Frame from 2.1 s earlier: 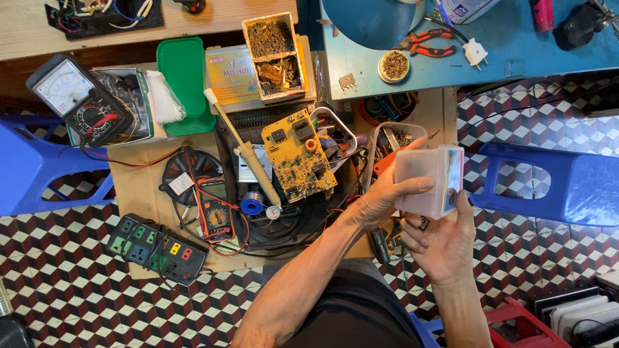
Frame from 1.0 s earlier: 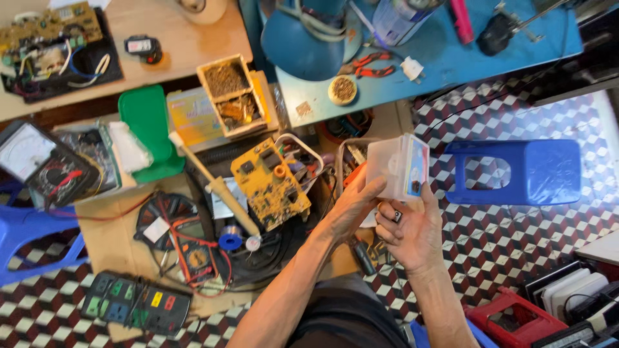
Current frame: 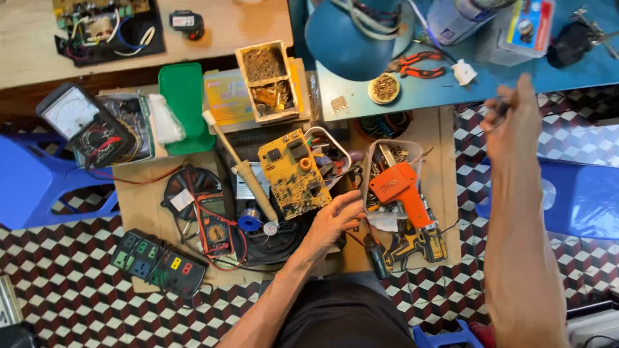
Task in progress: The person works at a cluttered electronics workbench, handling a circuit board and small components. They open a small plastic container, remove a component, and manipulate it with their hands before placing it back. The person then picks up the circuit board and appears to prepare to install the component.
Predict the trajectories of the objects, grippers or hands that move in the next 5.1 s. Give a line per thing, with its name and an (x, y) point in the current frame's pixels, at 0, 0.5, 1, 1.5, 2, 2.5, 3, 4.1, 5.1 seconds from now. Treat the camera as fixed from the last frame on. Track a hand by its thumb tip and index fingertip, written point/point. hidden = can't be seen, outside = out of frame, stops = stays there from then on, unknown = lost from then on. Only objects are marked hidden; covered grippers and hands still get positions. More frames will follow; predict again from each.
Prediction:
small black three-legged transistor: (502, 108) (362, 215) (360, 219) (358, 222) (359, 227) (355, 227) (345, 227) (296, 223) (304, 225)
left hand: (355, 207)/(358, 196) (339, 219)/(350, 211) (351, 228)/(358, 223) (349, 233)/(350, 225) (347, 237)/(355, 232) (349, 235)/(355, 230) (333, 228)/(341, 227) (283, 217)/(291, 214) (293, 214)/(299, 209)
right hand: (531, 77)/(502, 89) (371, 207)/(363, 194) (368, 213)/(360, 201) (380, 217)/(365, 212) (373, 220)/(364, 224) (366, 225)/(357, 220) (342, 236)/(339, 214) (364, 173)/(365, 165) (406, 214)/(429, 194)

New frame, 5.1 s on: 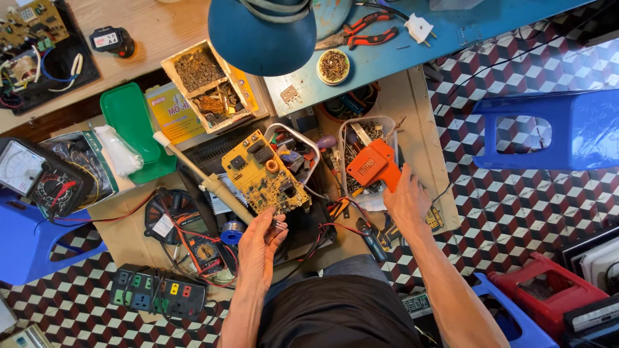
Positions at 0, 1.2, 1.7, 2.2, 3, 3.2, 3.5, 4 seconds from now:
small black three-legged transistor: (280, 224) (291, 225) (265, 227) hidden hidden hidden hidden hidden
orange soldering gun: (375, 165) (428, 137) stops
left hand: (265, 216)/(273, 208) (277, 217)/(284, 211) (254, 213)/(266, 218) (238, 200)/(239, 198) (260, 196)/(261, 190) (258, 195)/(258, 189) (263, 196)/(261, 188) (264, 207)/(262, 199)
right hand: (387, 189)/(406, 163) (424, 162)/(453, 143) (313, 180)/(316, 171) (314, 172)/(317, 157) (316, 154)/(320, 141) (332, 173)/(337, 159) (333, 192)/(337, 171) (334, 204)/(342, 177)

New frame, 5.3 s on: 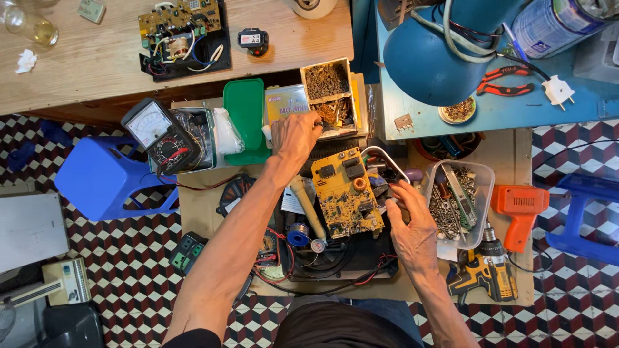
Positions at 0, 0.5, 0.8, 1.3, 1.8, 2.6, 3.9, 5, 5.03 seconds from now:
small black three-legged transistor: (318, 123) (338, 127) (384, 139) (403, 146) (406, 152) (399, 160) (401, 171) stops
left hand: (321, 128)/(317, 122) (333, 131)/(328, 127) (373, 148)/(370, 141) (392, 153)/(387, 152) (399, 158)/(399, 160) (392, 162)/(391, 168) (394, 177)/(387, 176) (389, 175)/(391, 181) (389, 175)/(391, 181)
right hand: (390, 203)/(393, 187) (390, 192)/(387, 181) (398, 158)/(400, 141) (410, 154)/(411, 146) (416, 156)/(413, 152) (425, 159)/(409, 159) (418, 166)/(410, 164) (419, 170)/(406, 172) (419, 170)/(406, 172)

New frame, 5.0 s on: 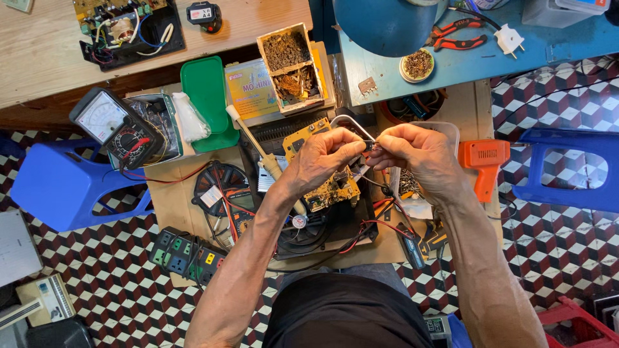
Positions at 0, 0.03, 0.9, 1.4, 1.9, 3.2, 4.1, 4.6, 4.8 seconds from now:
small black three-legged transistor: (370, 144) (370, 144) (357, 100) (354, 97) (366, 82) (365, 77) (361, 75) (336, 71) (333, 82)
left hand: (359, 144)/(363, 151) (359, 144)/(363, 151) (348, 92)/(350, 102) (343, 89)/(349, 94) (354, 85)/(363, 81) (356, 74)/(364, 72) (357, 68)/(361, 79) (330, 69)/(335, 73) (327, 82)/(331, 83)
right hand: (388, 136)/(376, 140) (388, 136)/(376, 139) (368, 95)/(361, 101) (382, 88)/(368, 94) (367, 92)/(369, 85) (380, 78)/(371, 77) (367, 76)/(363, 79) (375, 68)/(379, 66) (370, 58)/(374, 55)

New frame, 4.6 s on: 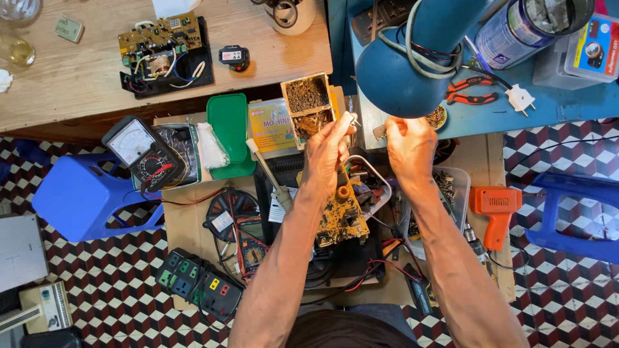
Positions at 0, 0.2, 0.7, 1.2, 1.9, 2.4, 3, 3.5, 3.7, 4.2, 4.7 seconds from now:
small black three-legged transistor: (353, 121) (350, 130) (351, 135) (346, 136) (314, 127) (321, 128) (404, 169) (397, 157) (394, 153) (398, 148) (410, 147)
left hand: (347, 120)/(352, 121) (344, 131)/(347, 130) (344, 134)/(346, 130) (335, 137)/(339, 134) (309, 124)/(307, 126) (317, 126)/(309, 124) (400, 174)/(402, 163) (387, 162)/(390, 157) (383, 154)/(392, 153) (391, 153)/(395, 148) (397, 151)/(408, 142)
right hand: (390, 120)/(394, 119) (386, 109)/(390, 107) (402, 117)/(397, 124) (381, 110)/(381, 102) (389, 112)/(391, 111) (408, 168)/(402, 161) (417, 169)/(408, 165) (413, 157)/(400, 159) (410, 157)/(397, 152) (408, 151)/(401, 150) (422, 148)/(412, 148)

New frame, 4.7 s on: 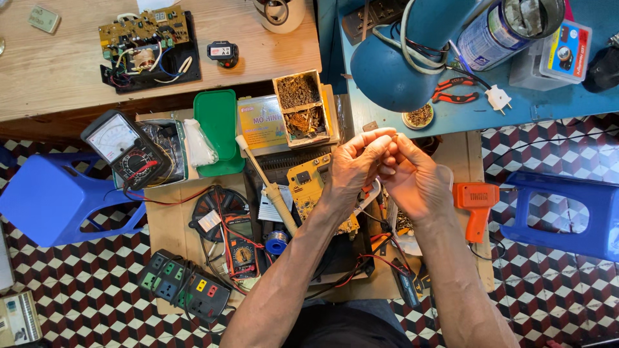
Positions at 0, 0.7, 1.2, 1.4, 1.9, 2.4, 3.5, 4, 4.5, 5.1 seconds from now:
small black three-legged transistor: (394, 138) (380, 131) (380, 132) (377, 133) (373, 135) (361, 138) (370, 135) (371, 134) (371, 133) (374, 137)
left hand: (382, 141)/(392, 133) (369, 130)/(376, 139) (370, 133)/(374, 149) (369, 132)/(373, 149) (367, 130)/(373, 147) (353, 128)/(363, 116) (358, 131)/(368, 124) (360, 128)/(368, 121) (359, 126)/(367, 120) (364, 132)/(372, 124)
right hand: (404, 139)/(395, 140) (393, 136)/(386, 132) (389, 133)/(385, 128) (386, 135)/(383, 128) (383, 130)/(379, 128) (398, 139)/(397, 136) (388, 140)/(393, 126) (388, 141)/(394, 126) (388, 139)/(393, 124) (388, 140)/(392, 129)

